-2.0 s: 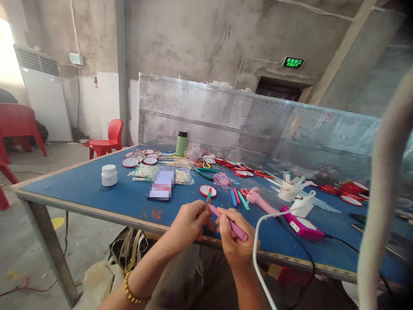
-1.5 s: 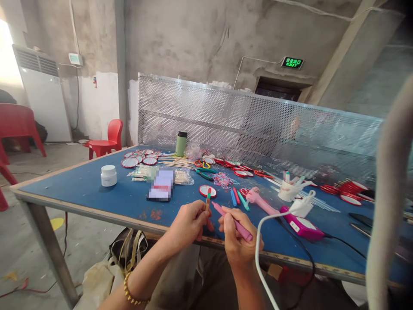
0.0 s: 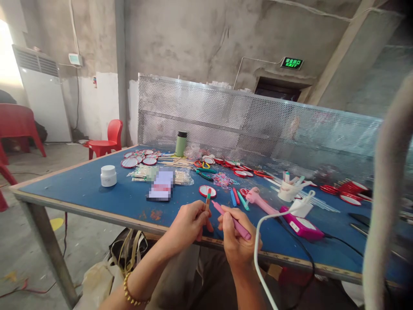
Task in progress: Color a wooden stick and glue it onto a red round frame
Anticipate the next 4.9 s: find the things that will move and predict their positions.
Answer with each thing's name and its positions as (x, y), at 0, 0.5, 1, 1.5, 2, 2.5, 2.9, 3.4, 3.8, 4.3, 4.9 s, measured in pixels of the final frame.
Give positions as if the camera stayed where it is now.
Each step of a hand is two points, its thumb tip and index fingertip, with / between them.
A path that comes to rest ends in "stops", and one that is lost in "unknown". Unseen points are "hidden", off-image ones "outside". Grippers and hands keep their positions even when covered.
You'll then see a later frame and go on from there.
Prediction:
right hand: (226, 216)/(221, 210) (225, 216)/(220, 210) (227, 218)/(221, 214) (226, 218)/(221, 212) (223, 219)/(218, 212) (222, 218)/(218, 222) (225, 218)/(219, 217) (223, 218)/(218, 222) (224, 218)/(218, 216) (224, 217)/(217, 211) (224, 217)/(218, 213)

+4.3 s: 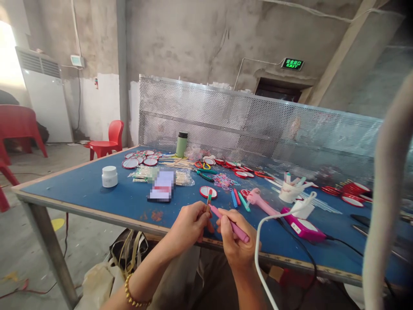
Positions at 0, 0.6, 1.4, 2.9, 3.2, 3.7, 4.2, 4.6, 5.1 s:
pink marker: (230, 224) (231, 223) (231, 223) (257, 207) (234, 198) (230, 197) (227, 196) stops
right hand: (225, 219)/(218, 212) (225, 219)/(219, 214) (226, 218)/(220, 211) (250, 202)/(244, 198) (228, 198)/(226, 191) (221, 197)/(223, 194) (246, 190)/(244, 194) (241, 193)/(240, 196) (236, 196)/(236, 202)

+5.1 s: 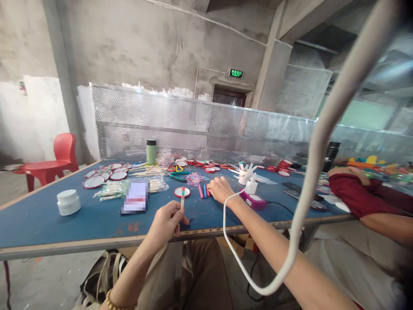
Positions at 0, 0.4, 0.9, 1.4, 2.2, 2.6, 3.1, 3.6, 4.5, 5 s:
blue marker: (205, 191) (205, 191) (205, 191) (205, 191) (205, 191) (213, 189) (225, 185) (216, 196) (219, 189) (230, 191)
right hand: (210, 189)/(210, 194) (209, 190)/(209, 196) (211, 184)/(211, 188) (215, 185)/(213, 187) (210, 193)/(206, 194) (207, 192)/(206, 197) (226, 185)/(224, 185) (217, 193)/(217, 192) (219, 184)/(219, 185) (233, 186)/(232, 189)

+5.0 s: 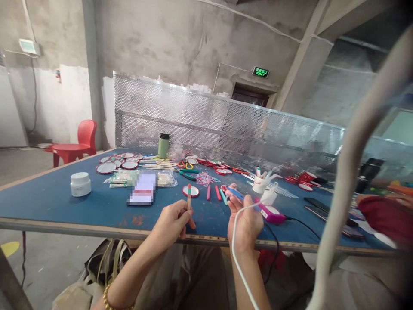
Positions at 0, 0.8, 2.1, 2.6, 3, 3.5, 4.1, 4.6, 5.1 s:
blue marker: (242, 198) (234, 197) (219, 208) (220, 207) (219, 205) (214, 211) stops
right hand: (246, 193)/(243, 196) (230, 191)/(232, 192) (213, 199)/(210, 204) (215, 198)/(211, 198) (213, 198)/(210, 197) (208, 203)/(205, 205) stops

